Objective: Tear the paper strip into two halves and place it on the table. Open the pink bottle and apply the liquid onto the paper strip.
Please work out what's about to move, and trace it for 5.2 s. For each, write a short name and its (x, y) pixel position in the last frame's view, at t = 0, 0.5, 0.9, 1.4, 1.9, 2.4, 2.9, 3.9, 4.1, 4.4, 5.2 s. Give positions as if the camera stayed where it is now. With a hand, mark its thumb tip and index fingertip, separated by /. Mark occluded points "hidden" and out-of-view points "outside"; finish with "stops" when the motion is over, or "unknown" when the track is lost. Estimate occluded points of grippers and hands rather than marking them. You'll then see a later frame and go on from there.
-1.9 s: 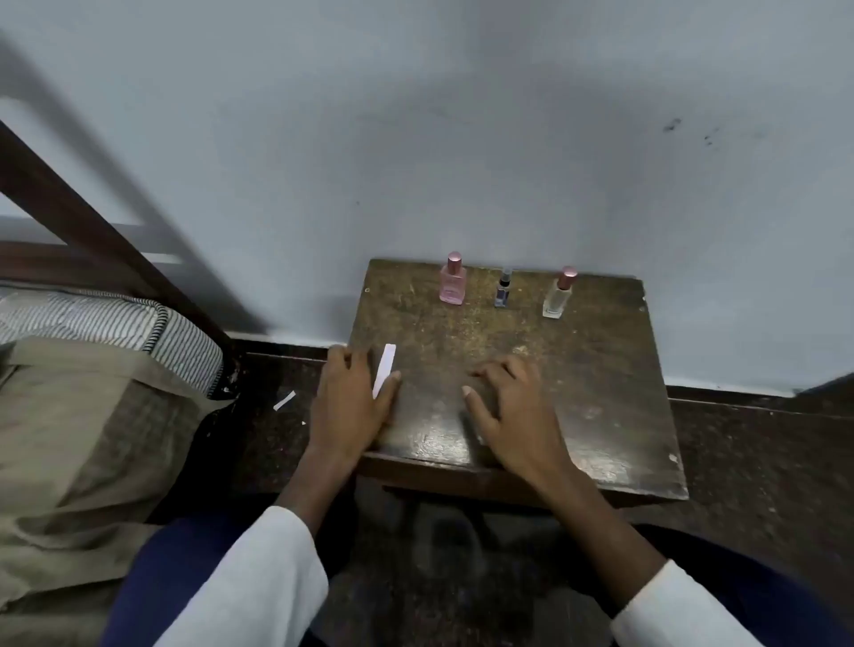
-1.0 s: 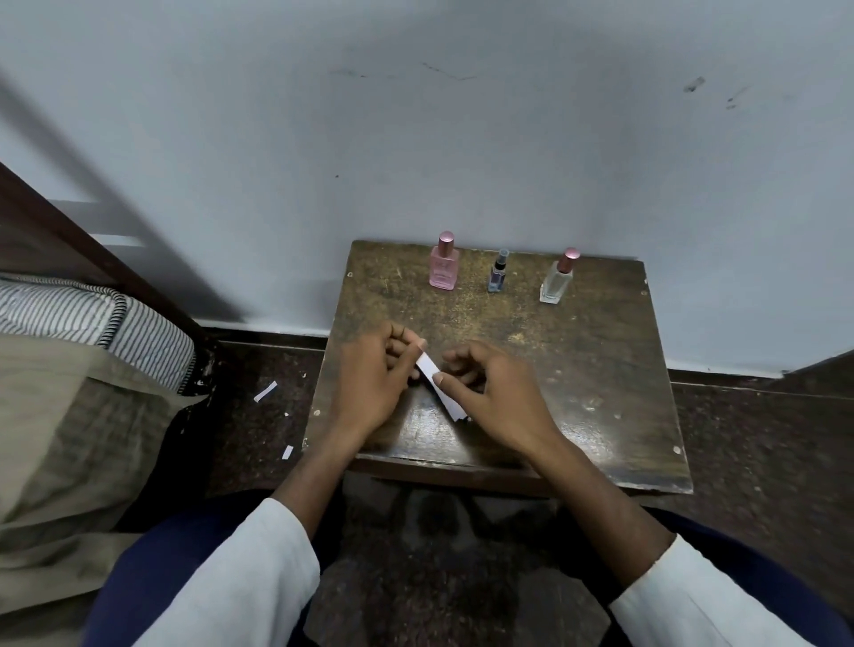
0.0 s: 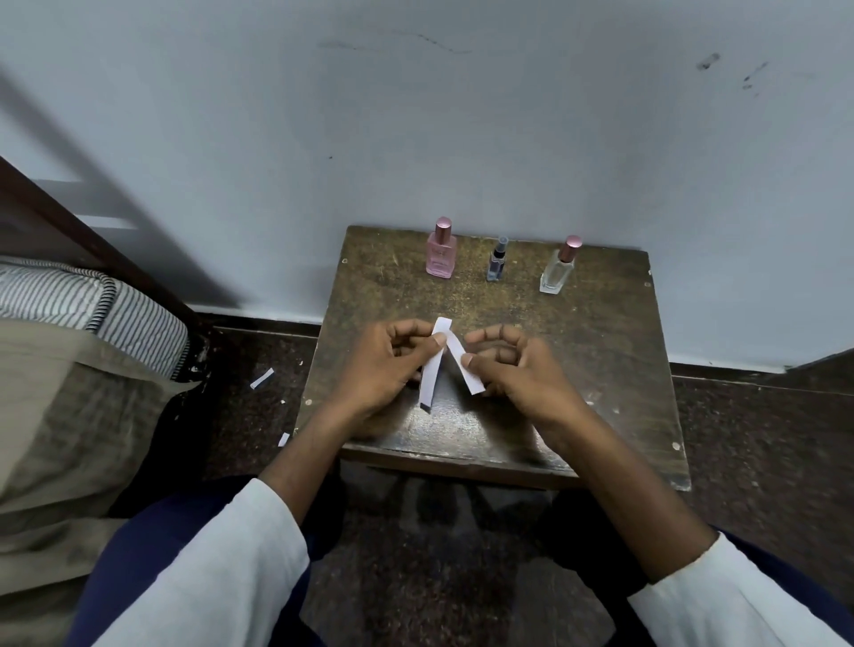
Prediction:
white paper strip: (464, 364) (461, 329) (495, 315) (540, 311) (486, 357) (460, 359) (440, 347) (429, 370) stops
stack of white paper strips: (431, 367) (424, 375) (417, 352) (414, 349) (396, 335) (377, 365) hidden hidden hidden (381, 326) (381, 326)
pink perfume bottle: (440, 255) (440, 255) (440, 255) (440, 255) (440, 255) (440, 255) (440, 255) (437, 252) (435, 258) (409, 290) (404, 302)
metallic pink bottle cap: (443, 229) (443, 229) (443, 229) (443, 229) (443, 229) (443, 229) (443, 229) (442, 229) (441, 234) (426, 258) (452, 242)
left hand: (441, 338)/(447, 337) (441, 338)/(453, 333) (449, 330)/(450, 342) (433, 332)/(435, 343) (407, 317)/(400, 326) (395, 330)/(380, 326) (445, 344)/(438, 356) (437, 345)/(418, 354) (425, 325)/(413, 333) (419, 298)/(386, 270) (427, 306)/(399, 283)
right hand: (466, 361)/(466, 347) (478, 329)/(478, 312) (453, 345)/(467, 322) (543, 300)/(534, 294) (484, 327)/(485, 316) (458, 337)/(453, 324) (450, 320)/(451, 314) (439, 258)/(455, 222) (443, 257)/(447, 238) (421, 283)/(426, 269) (442, 253)/(454, 251)

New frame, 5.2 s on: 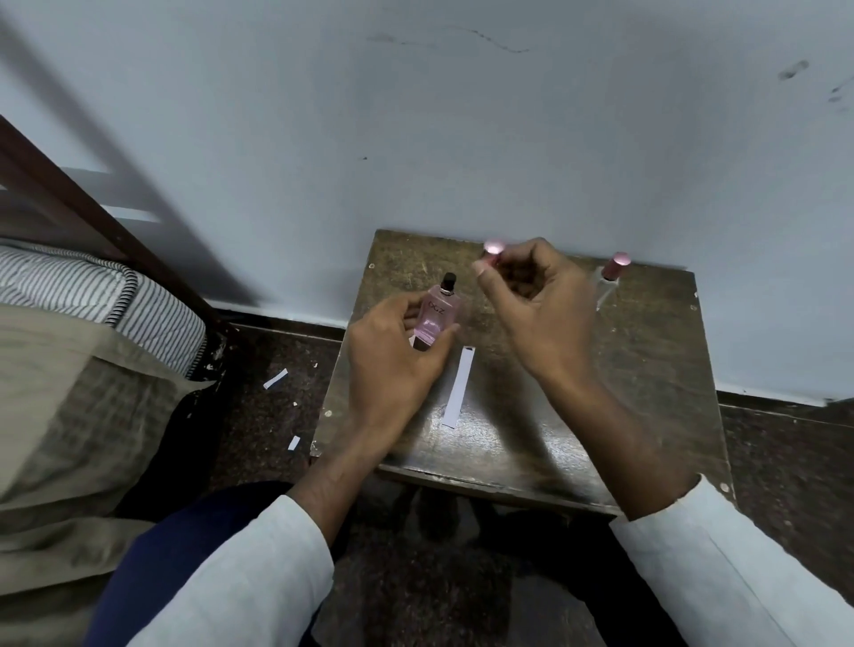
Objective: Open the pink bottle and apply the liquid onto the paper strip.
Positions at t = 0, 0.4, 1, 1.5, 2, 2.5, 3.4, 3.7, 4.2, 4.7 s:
white paper strip: (459, 387) (459, 387) (459, 387) (459, 388) (460, 390) (507, 386) (499, 383) (490, 381) (488, 381) (494, 369)
pink perfume bottle: (435, 315) (419, 311) (417, 314) (527, 358) (546, 364) (559, 349) (547, 371) (536, 360) (535, 365) (535, 358)
metallic pink bottle cap: (491, 253) (463, 290) (447, 303) stops
left hand: (460, 320)/(430, 294) (444, 319)/(417, 295) (441, 323)/(411, 301) (523, 379)/(522, 341) (475, 360)/(470, 336) (484, 346)/(477, 349) (475, 335)/(496, 337) (497, 332)/(494, 333) (490, 337)/(497, 334) (488, 332)/(493, 325)
right hand: (481, 264)/(493, 263) (454, 300)/(468, 294) (450, 315)/(458, 307) (520, 341)/(508, 324) (553, 331)/(519, 303) (562, 315)/(535, 279) (536, 340)/(528, 310) (497, 370)/(518, 332) (500, 375)/(519, 338) (512, 355)/(504, 350)

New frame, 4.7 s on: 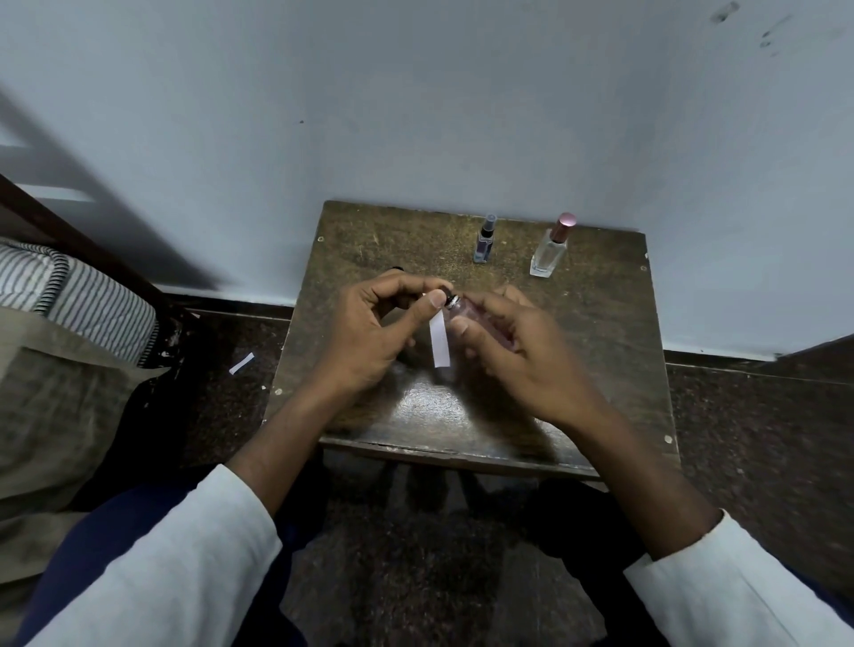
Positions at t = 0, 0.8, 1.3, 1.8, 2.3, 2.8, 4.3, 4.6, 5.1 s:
white paper strip: (439, 336) (445, 326) (441, 349) (441, 330) (437, 322) (438, 323) (427, 308) (421, 304) (419, 307)
pink perfume bottle: (480, 323) (484, 330) (489, 333) (493, 349) (508, 337) (486, 335) (476, 340) (476, 350) (475, 352)
left hand: (434, 300)/(439, 292) (440, 308)/(451, 291) (442, 314)/(450, 301) (422, 292)/(440, 285) (428, 306)/(413, 271) (421, 300)/(420, 300) (417, 297)/(414, 301) (408, 292)/(406, 296) (402, 291)/(402, 296)
right hand: (456, 321)/(451, 317) (449, 347)/(469, 311) (450, 339)/(481, 305) (461, 336)/(453, 328) (503, 304)/(503, 257) (468, 326)/(464, 289) (457, 331)/(458, 297) (454, 340)/(455, 311) (456, 340)/(457, 315)

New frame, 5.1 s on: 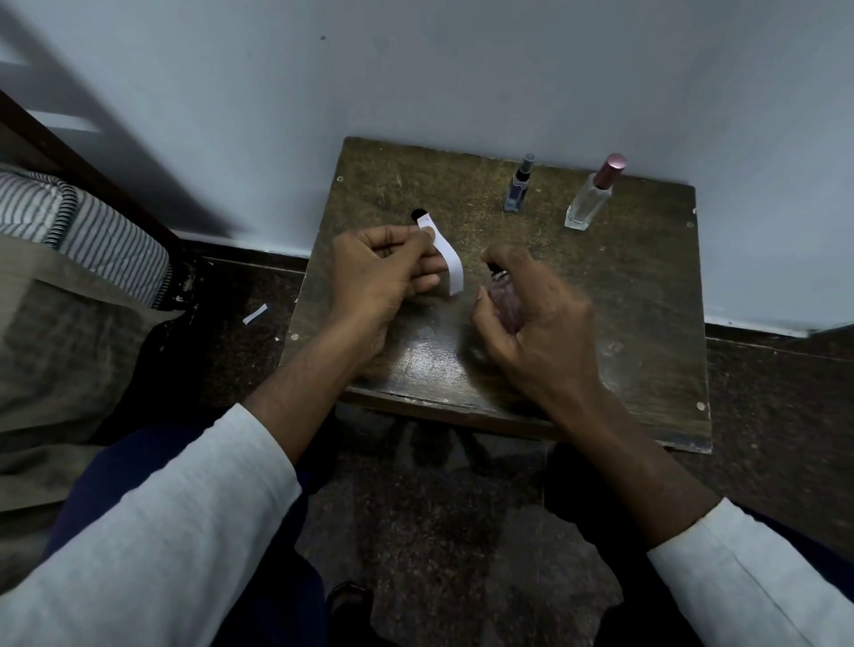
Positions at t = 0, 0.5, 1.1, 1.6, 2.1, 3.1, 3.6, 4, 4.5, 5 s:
white paper strip: (447, 252) (448, 254) (448, 252) (461, 258) (458, 256) (446, 267) (446, 273) (443, 245) stops
pink perfume bottle: (506, 303) (505, 301) (513, 293) (509, 291) (514, 287) (529, 267) (514, 277) (520, 266) (494, 242) (475, 231)
left hand: (428, 235)/(427, 241) (426, 234)/(427, 242) (430, 235)/(431, 242) (450, 244)/(449, 252) (447, 242)/(446, 249) (433, 233)/(431, 239) (435, 242)/(433, 244) (431, 233)/(430, 236) (440, 232)/(433, 234) (427, 236)/(427, 239)
right hand: (486, 289)/(488, 262) (485, 289)/(487, 259) (495, 281)/(498, 245) (486, 273)/(491, 243) (491, 273)/(497, 240) (512, 247)/(516, 234) (514, 255)/(510, 232) (512, 238)/(512, 207) (491, 221)/(496, 192) (471, 221)/(477, 188)

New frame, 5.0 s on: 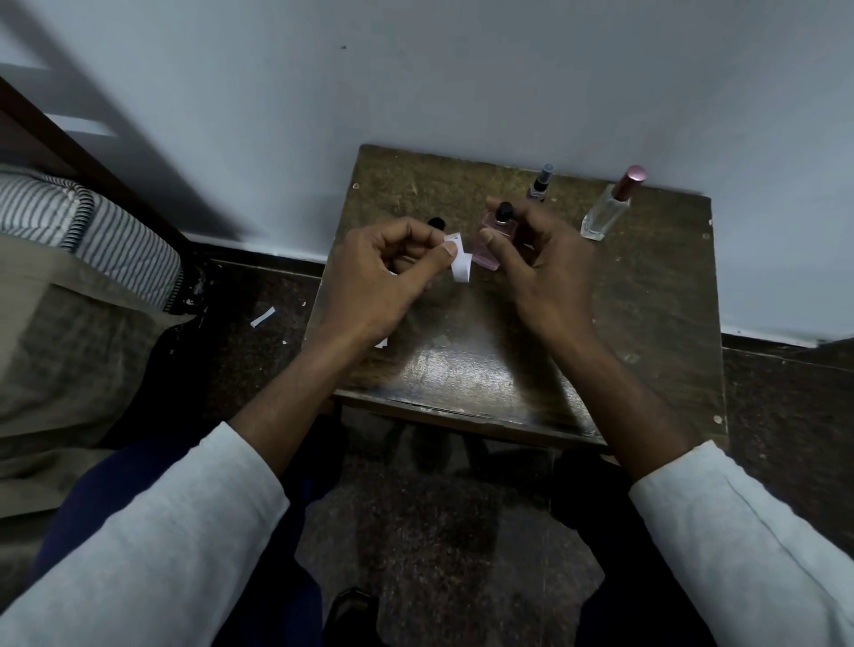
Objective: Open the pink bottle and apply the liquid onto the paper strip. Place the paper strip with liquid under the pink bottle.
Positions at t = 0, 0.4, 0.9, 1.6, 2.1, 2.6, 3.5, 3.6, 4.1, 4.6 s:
white paper strip: (460, 260) (456, 266) (448, 266) (483, 276) (484, 282) (483, 255) (480, 299) (482, 293) (475, 278) (459, 267)
pink perfume bottle: (494, 241) (492, 241) (481, 230) stops
left hand: (447, 247)/(447, 249) (445, 252)/(442, 254) (440, 248)/(437, 248) (467, 261)/(465, 256) (459, 255)/(456, 252) (457, 228)/(462, 225) (465, 275)/(465, 283) (471, 273)/(469, 281) (457, 253)/(456, 254) (428, 222)/(430, 224)
right hand: (490, 231)/(496, 198) (487, 232)/(490, 202) (478, 224)/(475, 194) (530, 277)/(532, 250) (497, 323)/(504, 324) (498, 314)/(496, 305) (531, 303)/(500, 296) (513, 293)/(491, 297) (484, 305)/(486, 319) (484, 309)/(487, 318)

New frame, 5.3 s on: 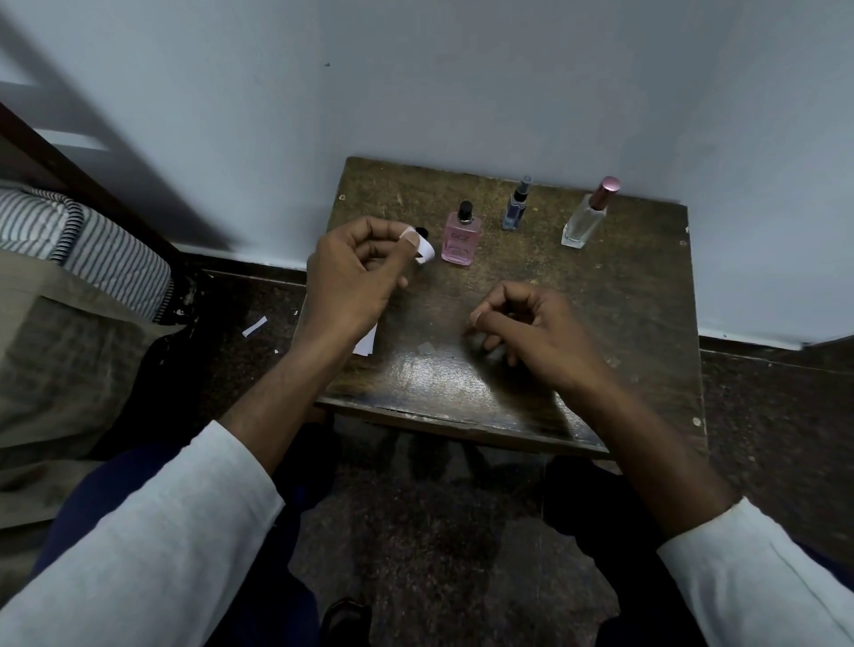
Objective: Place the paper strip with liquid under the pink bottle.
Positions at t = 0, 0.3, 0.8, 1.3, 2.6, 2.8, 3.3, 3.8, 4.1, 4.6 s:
white paper strip: (424, 249) (442, 259) (456, 277) (448, 275) (450, 270) (448, 270) (454, 287) (447, 319) (467, 331) (440, 325)
left hand: (412, 235)/(410, 239) (431, 247)/(428, 248) (431, 245)/(430, 248) (419, 244)/(415, 246) (418, 238)/(416, 242) (422, 239)/(422, 242) (439, 271)/(439, 275) (441, 284)/(436, 286) (454, 288)/(452, 289) (429, 281)/(428, 280)
right hand: (479, 318)/(480, 325) (487, 304)/(482, 297) (469, 321)/(475, 317) (474, 306)/(472, 315) (479, 302)/(472, 315) (478, 296)/(477, 311) (527, 256)/(485, 294) (516, 262)/(483, 298) (510, 267)/(483, 299) (474, 280)/(474, 282)

